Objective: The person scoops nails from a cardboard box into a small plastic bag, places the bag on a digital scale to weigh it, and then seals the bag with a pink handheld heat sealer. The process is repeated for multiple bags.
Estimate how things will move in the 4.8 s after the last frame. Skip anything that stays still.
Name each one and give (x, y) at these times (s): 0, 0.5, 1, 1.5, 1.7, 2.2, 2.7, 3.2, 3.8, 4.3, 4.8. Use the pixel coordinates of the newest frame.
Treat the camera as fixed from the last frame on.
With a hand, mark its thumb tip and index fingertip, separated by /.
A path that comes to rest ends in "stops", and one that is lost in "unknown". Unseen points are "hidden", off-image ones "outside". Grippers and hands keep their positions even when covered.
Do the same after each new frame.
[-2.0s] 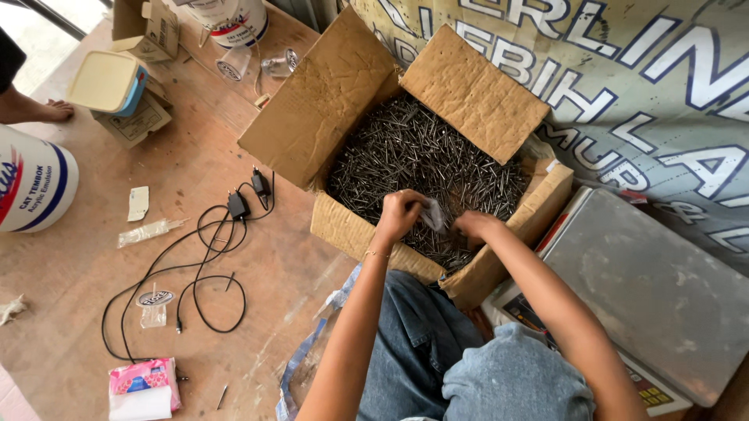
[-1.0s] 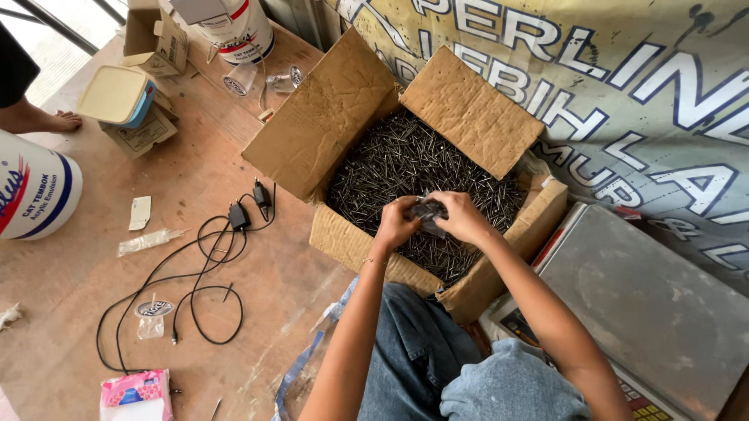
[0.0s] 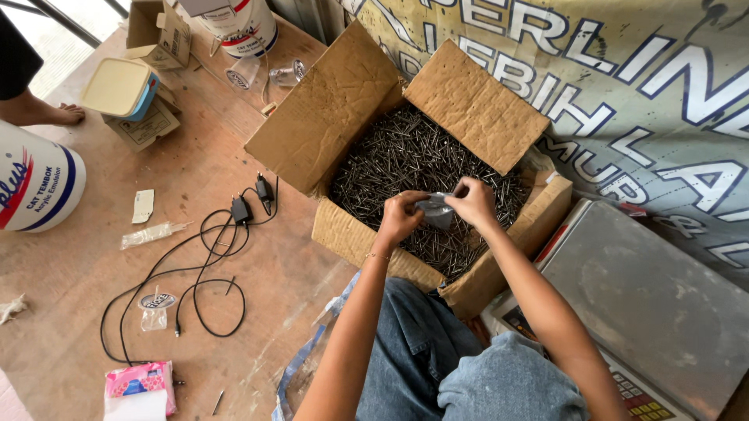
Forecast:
left hand: (425, 210)/(439, 194) (422, 211)/(433, 192) (421, 213)/(434, 197) (419, 214)/(431, 202) (417, 219)/(430, 208) (417, 218)/(430, 209) (421, 215)/(434, 206) (422, 215)/(437, 206) (428, 212)/(440, 202) (426, 212)/(441, 201) (431, 215)/(446, 207)
right hand: (439, 205)/(449, 202) (438, 187)/(448, 171) (425, 196)/(429, 149) (433, 159)/(417, 150) (433, 158)/(417, 152) (436, 193)/(427, 172) (416, 177)/(418, 159) (395, 192)/(400, 148) (395, 200)/(401, 156) (398, 193)/(398, 163) (389, 206)/(394, 175)

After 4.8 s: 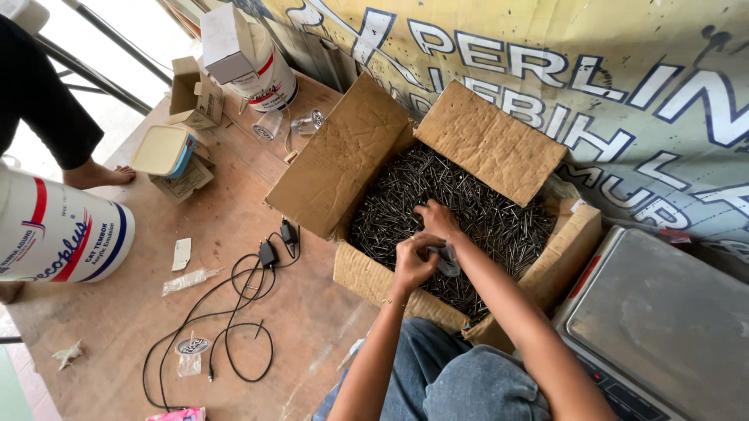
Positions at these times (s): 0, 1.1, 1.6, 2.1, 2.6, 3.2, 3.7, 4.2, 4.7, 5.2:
left hand: (442, 254)/(456, 246) (439, 255)/(447, 236) (439, 254)/(445, 236) (444, 248)/(452, 238) (439, 249)/(445, 226) (440, 248)/(446, 231) (437, 248)/(444, 229) (437, 247)/(443, 228) (437, 249)/(448, 232) (441, 249)/(451, 235)
right hand: (403, 243)/(406, 212) (462, 259)/(451, 249) (457, 235)/(447, 219) (456, 285)/(451, 242) (476, 273)/(473, 270) (464, 249)/(462, 235) (453, 251)/(446, 243) (455, 240)/(462, 230) (461, 223)/(467, 224) (448, 227)/(473, 232)

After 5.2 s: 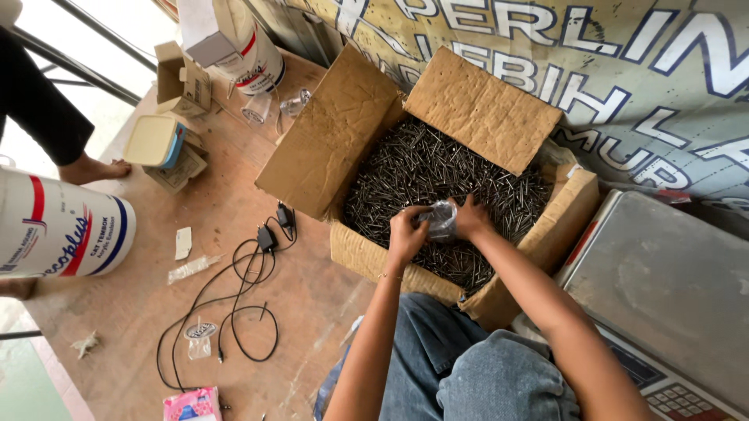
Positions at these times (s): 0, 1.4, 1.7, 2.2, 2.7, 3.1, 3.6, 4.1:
handful of dark nails: hidden hidden hidden hidden hidden (468, 219) (463, 196) (432, 203)
right hand: (438, 198)/(465, 202) (430, 213)/(425, 205) (435, 212)/(428, 198) (433, 196)/(439, 173) (447, 229)/(457, 200) (465, 241)/(459, 231) (464, 216)/(459, 204) (436, 215)/(432, 204)

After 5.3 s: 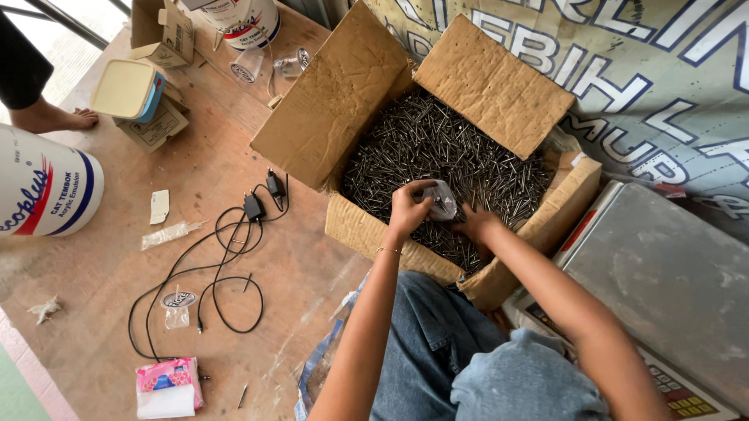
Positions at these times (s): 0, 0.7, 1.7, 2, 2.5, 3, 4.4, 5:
right hand: (472, 248)/(450, 240) (468, 235)/(459, 215) (447, 188)/(439, 178) (432, 185)/(432, 158) (446, 186)/(440, 183) (431, 205)/(436, 204) (426, 183)/(413, 164) (417, 175)/(414, 167)

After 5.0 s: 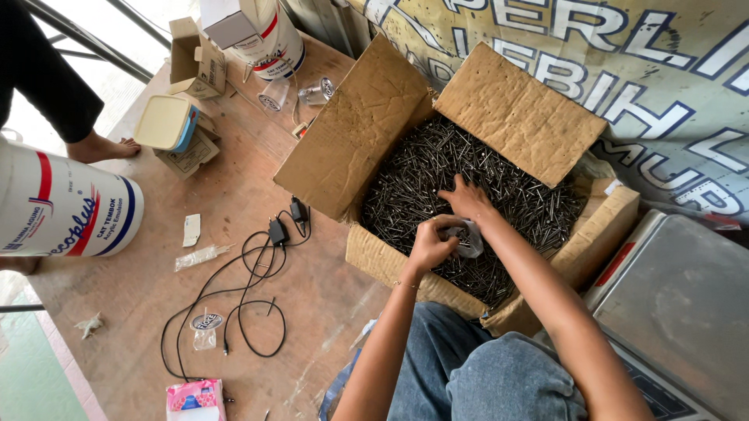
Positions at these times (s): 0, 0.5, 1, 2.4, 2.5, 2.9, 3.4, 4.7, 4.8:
right hand: (440, 204)/(437, 196) (433, 204)/(443, 196) (444, 223)/(442, 214) (478, 242)/(472, 224) (478, 246)/(471, 226) (461, 242)/(456, 231) (473, 238)/(479, 243) (505, 304)/(490, 281) (503, 305)/(489, 283)

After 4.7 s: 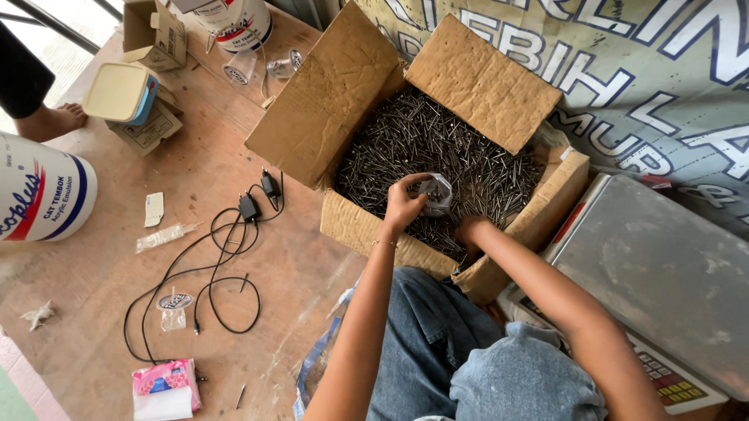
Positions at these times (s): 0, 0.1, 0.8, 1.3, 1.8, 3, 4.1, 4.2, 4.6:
handful of dark nails: hidden hidden hidden (471, 206) (436, 186) hidden hidden hidden hidden
right hand: (470, 262)/(457, 243) (469, 263)/(456, 245) (461, 273)/(457, 257) (472, 225)/(471, 213) (436, 199)/(433, 192) (466, 263)/(431, 230) (448, 280)/(453, 262) (447, 280)/(451, 263) (451, 271)/(448, 260)

